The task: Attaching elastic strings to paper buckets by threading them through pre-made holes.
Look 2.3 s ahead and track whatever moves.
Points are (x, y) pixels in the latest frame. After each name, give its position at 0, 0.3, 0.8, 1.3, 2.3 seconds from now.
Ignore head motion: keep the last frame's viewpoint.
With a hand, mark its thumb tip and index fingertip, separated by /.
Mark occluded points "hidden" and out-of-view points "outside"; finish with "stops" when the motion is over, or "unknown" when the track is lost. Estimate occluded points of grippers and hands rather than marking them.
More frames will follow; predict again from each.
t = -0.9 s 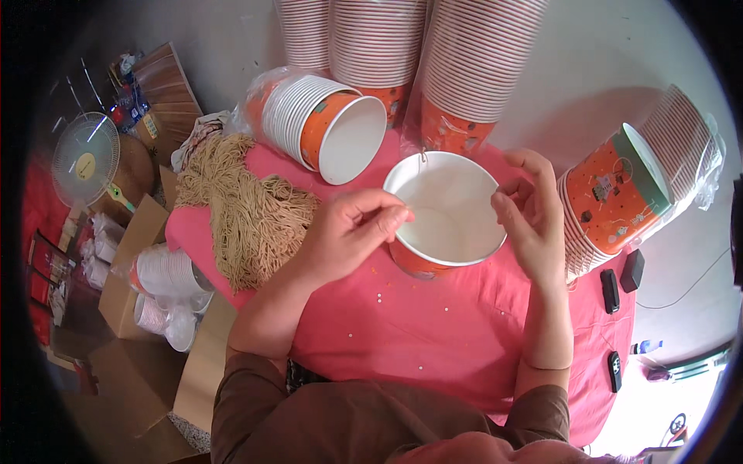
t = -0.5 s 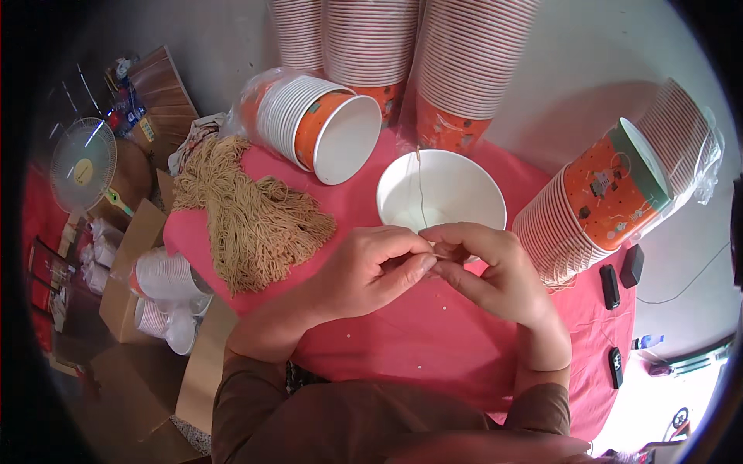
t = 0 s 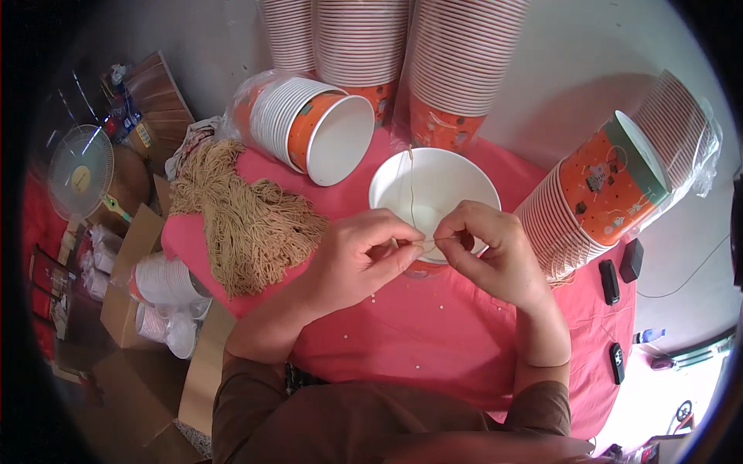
orange paper bucket with white interior: (434, 203) (434, 203) (465, 181) (476, 177) (466, 188)
tan elastic string: (412, 206) (412, 212) (451, 196) (466, 185) (466, 196)
left hand: (413, 254)/(418, 242) (432, 273)/(435, 252) (408, 245)/(415, 235) (401, 248)/(414, 239) (404, 243)/(413, 231)
right hand: (445, 247)/(445, 239) (464, 233)/(462, 230) (466, 237)/(466, 231) (466, 250)/(468, 243) (454, 272)/(446, 255)

